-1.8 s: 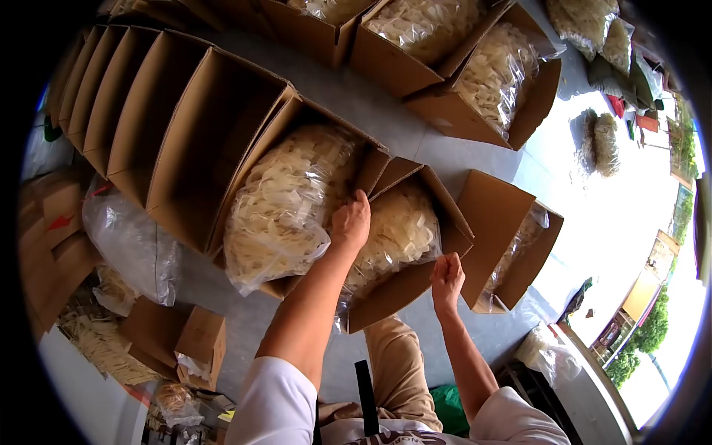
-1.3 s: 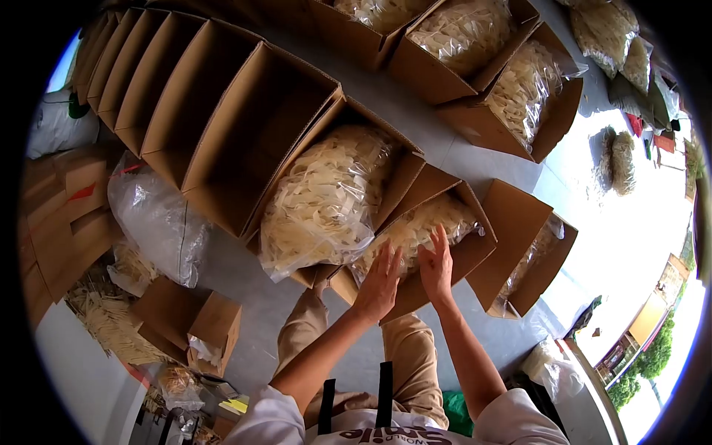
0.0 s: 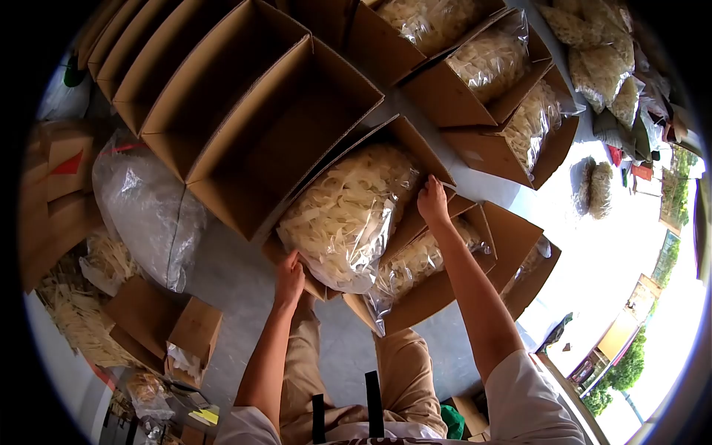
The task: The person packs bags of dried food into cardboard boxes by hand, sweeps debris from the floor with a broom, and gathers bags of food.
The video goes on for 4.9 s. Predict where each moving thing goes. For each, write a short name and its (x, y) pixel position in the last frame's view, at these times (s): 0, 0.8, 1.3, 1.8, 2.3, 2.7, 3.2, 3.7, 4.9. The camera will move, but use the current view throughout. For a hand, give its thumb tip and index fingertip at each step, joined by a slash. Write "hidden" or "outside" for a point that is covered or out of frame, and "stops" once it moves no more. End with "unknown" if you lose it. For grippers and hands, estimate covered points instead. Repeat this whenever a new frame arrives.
open cardboard box with bagged food: (362, 206) (364, 210) (362, 211) (364, 210) (364, 208) (367, 214) (362, 214) (424, 251) (453, 274)
clear bag of dried strips: (350, 214) (351, 217) (359, 214) (359, 212) (356, 202) (356, 202) (352, 210) (414, 245) (458, 273)
open cardboard box with bagged food: (428, 265) (428, 265) (428, 265) (428, 265) (428, 265) (428, 265) (428, 265) (485, 287) (473, 322)
clear bag of dried strips: (421, 261) (421, 261) (421, 261) (421, 261) (421, 261) (421, 261) (421, 261) (483, 282) (473, 319)
open cardboard box with bagged food: (521, 261) (521, 261) (521, 261) (521, 261) (521, 261) (521, 261) (521, 261) (521, 261) (501, 337)
left hand: (302, 261)/(303, 250) (319, 170)/(316, 163) (321, 172)/(320, 162) (318, 173)/(319, 161) (320, 173)/(316, 162) (300, 252)/(271, 228) (297, 269)/(291, 263) (385, 311)/(381, 307) (462, 317)/(469, 304)
right hand: (426, 188)/(429, 175) (418, 177)/(420, 180) (427, 215)/(425, 227) (424, 238)/(419, 250) (403, 222)/(415, 199) (401, 276)/(423, 258) (389, 260)/(389, 263) (455, 289)/(455, 292) (463, 347)/(460, 351)

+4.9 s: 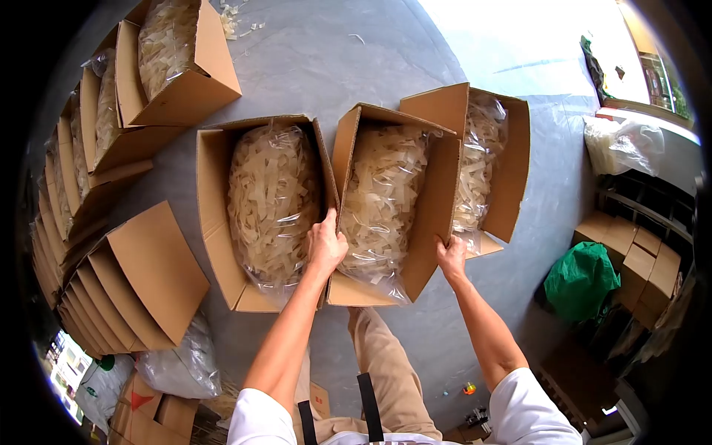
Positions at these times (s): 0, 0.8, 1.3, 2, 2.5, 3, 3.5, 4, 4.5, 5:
open cardboard box with bagged food: (269, 214) (379, 199) stops
clear bag of dried strips: (273, 206) (389, 192) stops
open cardboard box with bagged food: (392, 206) (472, 225) stops
clear bag of dried strips: (384, 202) (473, 220) stops
open cardboard box with bagged food: (476, 167) (535, 187) stops
left hand: (339, 234)/(333, 207) (237, 284)/(213, 265) (168, 324)/(145, 318) (285, 430)/(275, 422) (216, 442)/(212, 432) outside outside outside outside (160, 444)/(160, 442)
right hand: (438, 236)/(444, 241) (394, 276)/(404, 250) (352, 269)/(345, 259) (332, 360)/(331, 350) (230, 390)/(233, 380) (158, 337)/(161, 326) (135, 388)/(135, 377) (143, 408)/(143, 400) (144, 403)/(145, 396) (121, 392)/(120, 384)

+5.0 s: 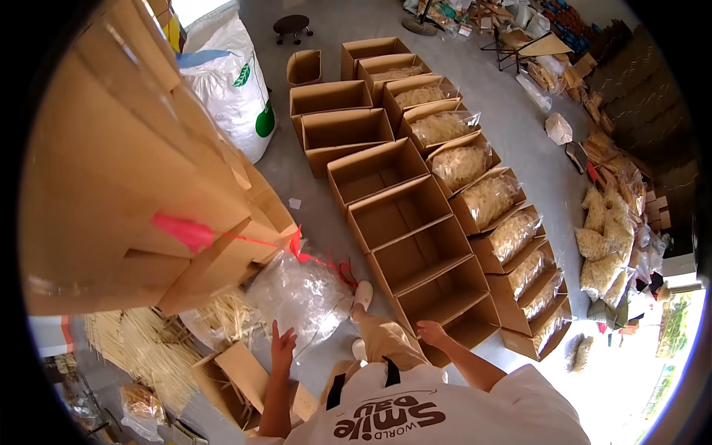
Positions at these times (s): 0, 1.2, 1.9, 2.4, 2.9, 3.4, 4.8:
open cardboard box: (458, 332) (485, 353) (497, 393) stops
empty cardboard box: (443, 295) (467, 319) (494, 379) stops
empty cardboard box: (422, 255) (446, 290) (485, 353) stops
empty cardboard box: (399, 212) (428, 258) (475, 321) stops
empty cardboard box: (377, 172) (404, 221) (458, 280) stops
left hand: (295, 340)/(274, 323) (282, 379)/(271, 374) (275, 358)/(267, 344) (295, 339)/(289, 324) (340, 337)/(337, 319) (432, 420)/(433, 409) outside
right hand: (419, 329)/(418, 323) (408, 252)/(408, 253) (435, 376)/(439, 367) (394, 404)/(393, 404) outside/(383, 444) outside outside

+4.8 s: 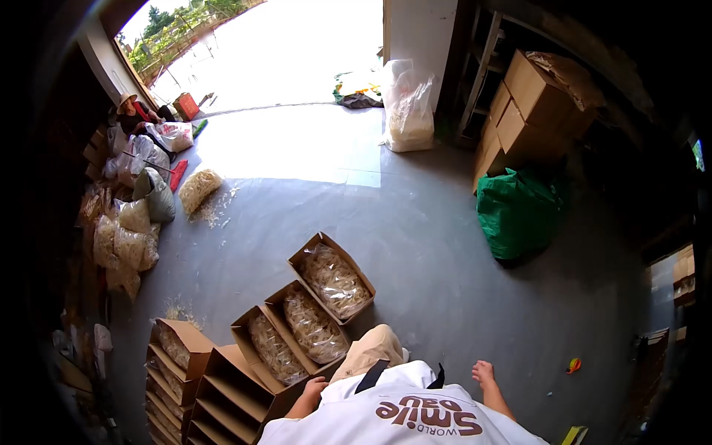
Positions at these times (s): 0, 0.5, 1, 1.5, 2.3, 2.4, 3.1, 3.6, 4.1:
left hand: (327, 384)/(324, 377) (326, 283)/(321, 282) (306, 277)/(303, 286) (301, 236)/(302, 239) (222, 193)/(225, 199) (209, 187)/(214, 193) (185, 191)/(183, 202) (195, 181)/(190, 190) (201, 179)/(198, 186)
right hand: (476, 365)/(476, 361) (462, 252)/(461, 252) (395, 156)/(393, 158) (268, 127)/(269, 129) (213, 128)/(215, 131) (197, 132)/(199, 135) (206, 155)/(207, 155) (218, 176)/(222, 175) (205, 171)/(207, 170)

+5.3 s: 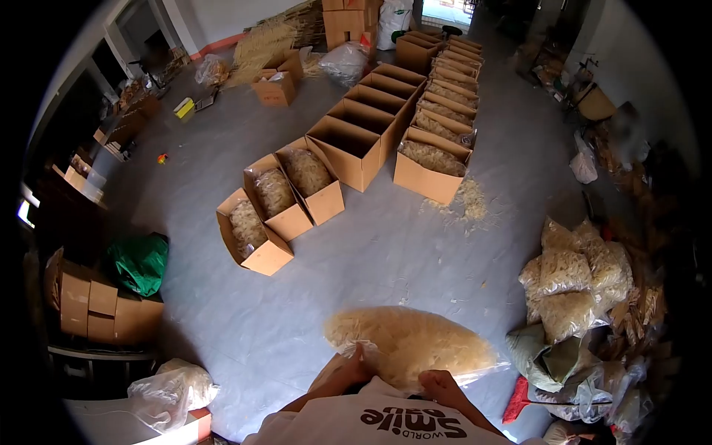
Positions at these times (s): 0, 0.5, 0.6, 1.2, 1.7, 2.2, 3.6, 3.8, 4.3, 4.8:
clear bag of dried strips: (409, 345) (391, 252) (393, 228) (384, 140) (335, 126) (341, 139) stops
left hand: (359, 340)/(383, 354) (341, 246)/(360, 267) (351, 220)/(374, 238) (348, 127)/(367, 131) (313, 109)/(324, 113) (319, 136)/(314, 146) (430, 156)/(425, 156) (449, 163)/(442, 164) (457, 177)/(452, 178) (433, 166)/(426, 163)
right hand: (425, 373)/(431, 389) (413, 220)/(417, 243) (410, 186)/(414, 207) (367, 83)/(376, 90) (344, 84)/(349, 87) (390, 139)/(390, 141) (440, 227)/(440, 232) (429, 213)/(431, 220) stops

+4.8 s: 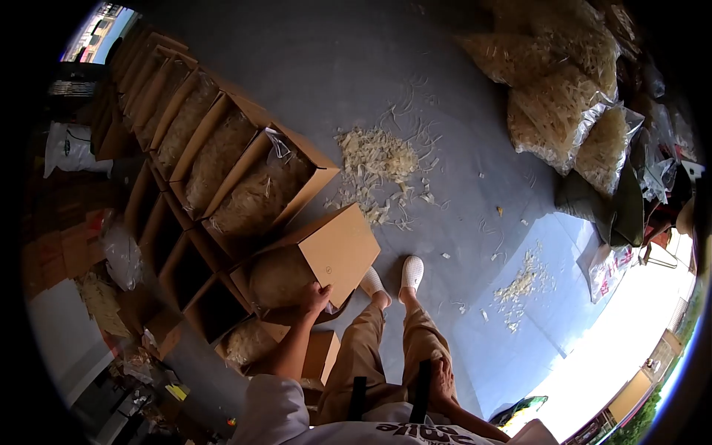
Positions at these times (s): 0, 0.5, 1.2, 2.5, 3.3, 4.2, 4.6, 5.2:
open cardboard box with bagged food: (306, 267) (301, 296) (335, 356) (388, 441) hidden hidden hidden hidden
left hand: (332, 285)/(322, 291) (355, 324)/(351, 322) (391, 377)/(391, 374) (434, 438)/(432, 433) (329, 394)/(331, 382) (433, 263)/(432, 265) (560, 231)/(551, 221) (662, 185)/(657, 179)
right hand: (429, 371)/(438, 362) (428, 346)/(429, 329) (371, 321)/(374, 316) (498, 301)/(493, 292) (523, 328)/(519, 321) (548, 349)/(546, 342) (599, 307)/(598, 300) (641, 283)/(640, 279)

